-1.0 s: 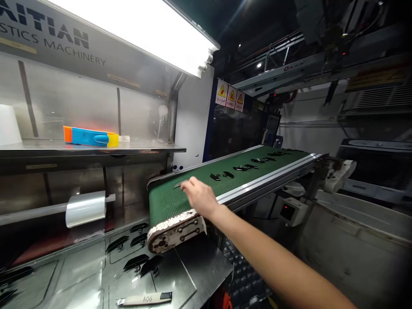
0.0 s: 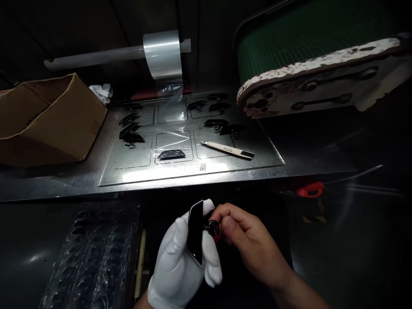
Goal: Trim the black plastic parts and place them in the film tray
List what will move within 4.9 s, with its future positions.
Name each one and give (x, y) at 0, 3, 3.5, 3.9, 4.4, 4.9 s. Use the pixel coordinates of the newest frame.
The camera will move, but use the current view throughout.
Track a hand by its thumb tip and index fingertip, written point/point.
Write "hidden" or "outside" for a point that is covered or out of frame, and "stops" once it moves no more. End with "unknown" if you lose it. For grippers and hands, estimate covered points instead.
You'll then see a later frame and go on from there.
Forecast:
glossy black plastic part: (196, 232) (314, 94) (212, 224) (219, 241) (219, 237) (216, 217)
curled black plastic sprue: (213, 227) hidden (223, 218) (232, 233) (232, 231) (230, 220)
right hand: (220, 219)/(213, 228) outside/(386, 55) (223, 210)/(232, 217) (232, 224)/(238, 232) (232, 220)/(235, 228) (232, 226)/(228, 218)

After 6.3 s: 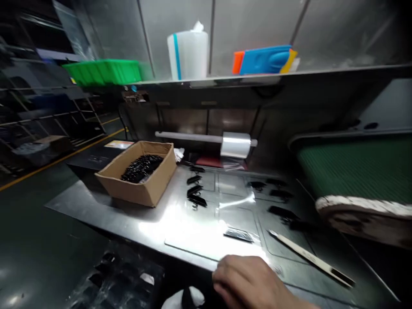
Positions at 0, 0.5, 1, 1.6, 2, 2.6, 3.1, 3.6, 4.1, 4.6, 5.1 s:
cream utility knife marked A06: (312, 258) (312, 258) (291, 247) outside outside outside outside outside outside outside outside

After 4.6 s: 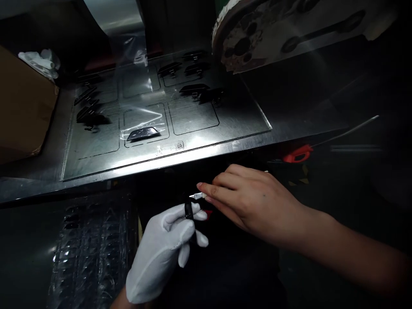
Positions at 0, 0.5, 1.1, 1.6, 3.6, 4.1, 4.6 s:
glossy black plastic part: (189, 212) (186, 227) (151, 213) (155, 214) hidden hidden hidden
cream utility knife marked A06: (201, 197) (226, 178) (186, 215) (187, 217) (222, 124) stops
red air blow gun: (298, 154) (298, 154) (298, 154) (298, 154) hidden hidden (344, 166)
left hand: (195, 216)/(203, 212) (183, 216)/(199, 236) (137, 218)/(144, 203) (146, 219)/(150, 204) unknown
right hand: (210, 199)/(198, 187) (205, 211)/(207, 214) (195, 219)/(185, 213) (204, 219)/(192, 217) unknown

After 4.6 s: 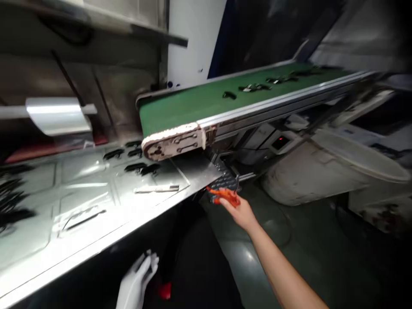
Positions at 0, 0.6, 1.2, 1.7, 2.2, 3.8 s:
glossy black plastic part: hidden (100, 307) (100, 221) (95, 200) stops
glossy black plastic part: (85, 219) (85, 219) (85, 219) (85, 219) (85, 219) (94, 211)
cream utility knife marked A06: (156, 189) (156, 189) (156, 189) (156, 186) (155, 184) (143, 181)
red air blow gun: (225, 197) (211, 192) stops
left hand: (148, 256)/(147, 251) (90, 306)/(91, 292) (74, 294)/(98, 264) unknown
right hand: (223, 197)/(222, 191) (152, 267)/(147, 264) (101, 221)/(102, 224) (93, 194)/(100, 195) (161, 184)/(158, 182) (154, 185)/(142, 178)

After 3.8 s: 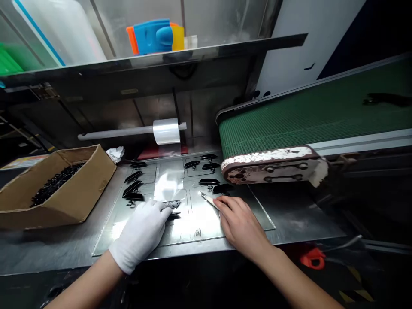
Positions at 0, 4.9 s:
glossy black plastic part: (388, 100) (179, 289)
cream utility knife marked A06: (214, 204) (221, 211)
left hand: (163, 216)/(170, 218) (156, 271)/(193, 264)
right hand: (225, 213)/(213, 201) outside

